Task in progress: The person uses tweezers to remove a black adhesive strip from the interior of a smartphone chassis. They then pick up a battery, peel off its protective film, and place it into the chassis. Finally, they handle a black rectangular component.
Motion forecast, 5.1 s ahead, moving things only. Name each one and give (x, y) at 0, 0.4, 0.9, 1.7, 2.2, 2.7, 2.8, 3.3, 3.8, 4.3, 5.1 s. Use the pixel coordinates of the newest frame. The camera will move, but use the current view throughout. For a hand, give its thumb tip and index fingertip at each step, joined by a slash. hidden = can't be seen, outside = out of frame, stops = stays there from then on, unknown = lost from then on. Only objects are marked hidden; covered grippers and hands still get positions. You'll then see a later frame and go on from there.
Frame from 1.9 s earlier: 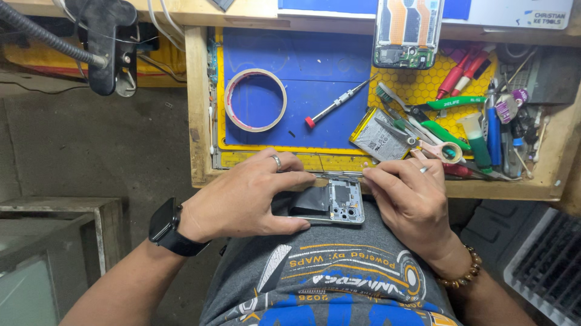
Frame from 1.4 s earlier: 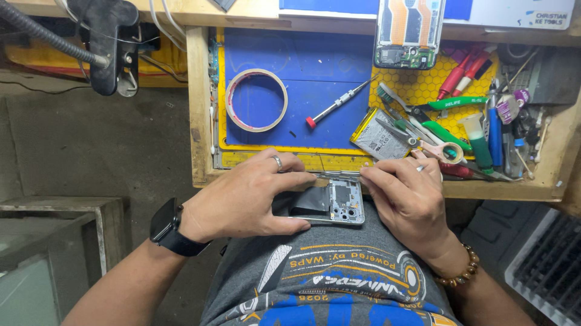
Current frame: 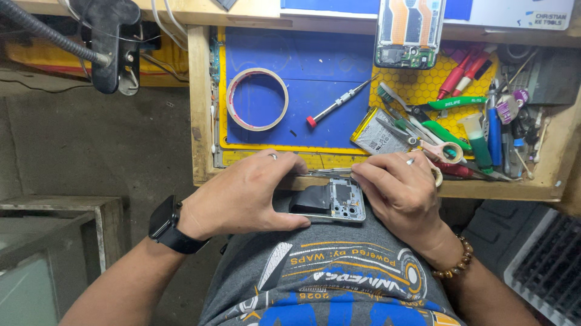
silver phone mid-frame with black flap: (314, 199) (314, 199) (314, 199) (313, 200) (313, 201) (314, 201) (314, 201) (316, 201) (327, 193) (327, 210) (328, 209)
curved metal tweezers: (343, 171) (343, 171) (341, 171) (341, 174) (340, 175) (341, 175) (341, 175) (354, 164) (388, 150) (380, 148) (374, 145)
left hand: (302, 224)/(298, 174) (302, 225)/(297, 175) (303, 224)/(299, 174) (302, 225)/(298, 173) (302, 225)/(298, 173) (302, 225)/(298, 174) (302, 225)/(298, 175) (302, 226)/(298, 174) (321, 223)/(311, 165) (330, 176)/(320, 173) (335, 176)/(322, 170)
right hand: (355, 176)/(357, 170) (355, 177)/(358, 171) (355, 177)/(356, 170) (354, 180)/(358, 174) (355, 179)/(359, 173) (356, 180)/(358, 174) (355, 180)/(358, 174) (360, 173)/(366, 160) (370, 169)/(363, 163) (365, 165)/(359, 164) (361, 161)/(359, 164)

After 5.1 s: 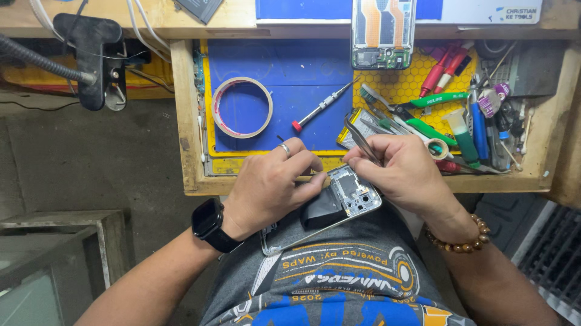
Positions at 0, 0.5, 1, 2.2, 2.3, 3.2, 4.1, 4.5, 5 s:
left hand: (323, 176)/(311, 171) (313, 181)/(310, 176) (310, 182)/(302, 180) (311, 180)/(302, 182) (311, 180)/(301, 183) (307, 179)/(305, 177) (313, 181)/(306, 179) stops

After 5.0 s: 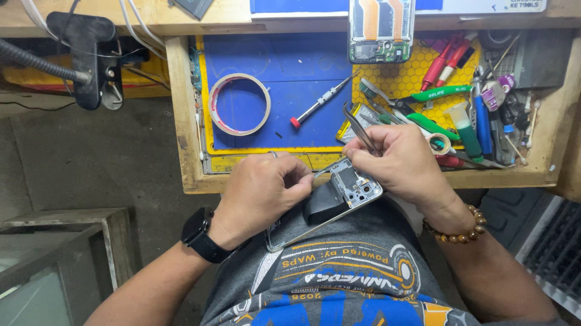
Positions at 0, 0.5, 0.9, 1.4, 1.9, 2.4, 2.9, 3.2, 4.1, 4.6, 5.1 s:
silver phone mid-frame with black flap: (322, 204) (323, 203) (321, 204) (325, 203) (325, 205) (322, 202) (324, 206) (328, 205) (336, 169) (337, 173) (327, 172)
curved metal tweezers: (361, 131) (363, 132) (362, 133) (366, 131) (366, 135) (364, 138) (369, 136) (376, 137) (407, 155) (404, 125) (413, 115)
left hand: (311, 179)/(304, 179) (314, 180)/(309, 175) (315, 177)/(308, 175) (312, 179)/(308, 177) (321, 176)/(314, 176) (324, 174)/(311, 174) (337, 171)/(330, 169) (341, 170)/(332, 163) (320, 166)/(319, 155) (325, 187)/(311, 145) (303, 208)/(292, 147)
right hand: (350, 152)/(348, 154) (350, 153)/(349, 155) (350, 153)/(349, 155) (352, 152)/(349, 153) (351, 155)/(350, 156) (352, 159)/(351, 161) (354, 157)/(353, 159) (361, 154)/(358, 155) (378, 147)/(383, 140) (377, 139)/(377, 133) (408, 126)/(403, 115)

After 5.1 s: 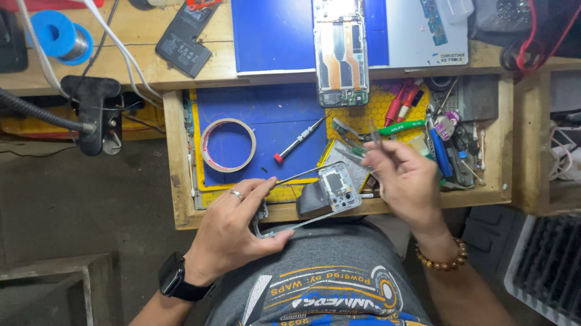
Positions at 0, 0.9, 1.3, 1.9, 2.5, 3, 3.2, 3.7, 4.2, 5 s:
silver phone mid-frame with black flap: (306, 199) (299, 192) (257, 189) (239, 196) (279, 170) stops
curved metal tweezers: (379, 145) (403, 133) stops
silver battery with yellow edges: (345, 160) (345, 160) (345, 160) (345, 160) (345, 160) (345, 160) (345, 160) (348, 169) (331, 178) (332, 184)
silver screwdriver with red cap: (300, 139) (300, 139) (300, 139) (320, 159) (431, 127) stops
scissors with pale pink handles: hidden (375, 173) (382, 167) (382, 167) (379, 156) (394, 153) (398, 154) (414, 162) stops
left hand: (287, 234)/(273, 179) (287, 225)/(265, 179) (251, 225)/(219, 185) (240, 228)/(204, 195) (278, 202)/(245, 167) (279, 207)/(241, 171) (278, 215)/(237, 176) (303, 224)/(295, 188) (326, 188)/(326, 185) (331, 182)/(325, 176)
right hand: (376, 154)/(371, 144) (394, 168)/(398, 162) (336, 184)/(333, 168) (315, 185)/(313, 173) (384, 172)/(385, 158) (396, 163)/(401, 152) (377, 173)/(389, 157) (343, 190)/(365, 144) (334, 201)/(338, 168) (334, 194)/(327, 177)

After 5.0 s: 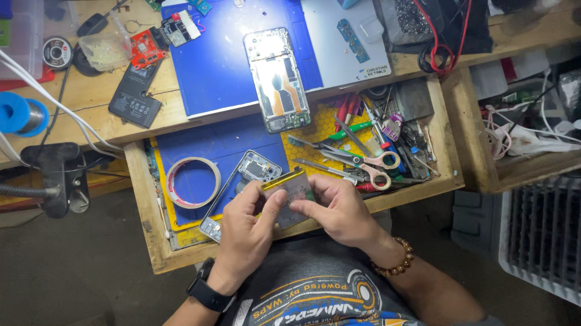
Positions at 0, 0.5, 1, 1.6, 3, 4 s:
silver battery with yellow edges: (290, 197) (287, 199) (290, 211) (291, 207) (285, 186) (329, 177)
left hand: (285, 196)/(281, 191) (289, 197)/(276, 208) (298, 217)/(269, 221) (299, 219)/(279, 223) (292, 216)/(286, 206) (255, 154)/(260, 152)
right hand: (295, 206)/(286, 191) (292, 212)/(288, 201) (292, 223)/(287, 213) (295, 219)/(287, 208) (308, 202)/(304, 203) (336, 191)/(331, 174)

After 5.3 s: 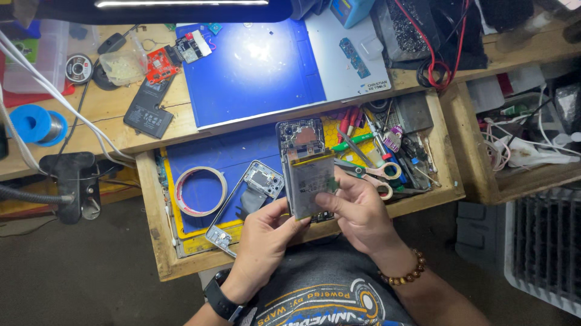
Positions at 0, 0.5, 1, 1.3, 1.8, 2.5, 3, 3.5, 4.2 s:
silver battery with yellow edges: (314, 186) (311, 192) (300, 211) (331, 184) (334, 176) (288, 203) (284, 205) (282, 205) (297, 211)
phone chassis with orange flex cables: (306, 170) (303, 185) (291, 197) (279, 195) (274, 196) (271, 197) (268, 199) (274, 198) (290, 203)
left hand: (304, 215)/(309, 202) (257, 200)/(276, 173) (237, 192)/(288, 180) (226, 193)/(275, 174) (223, 194)/(271, 173) (220, 198)/(272, 176) (226, 197)/(273, 178) (281, 211)/(278, 182) (292, 209)/(292, 184)
right hand: (322, 197)/(311, 174) (321, 202)/(308, 190) (311, 219)/(299, 211) (338, 194)/(328, 179) (344, 188)/(343, 166) (307, 206)/(303, 189) (301, 208)/(299, 189) (298, 203)/(297, 194) (312, 194)/(308, 188)

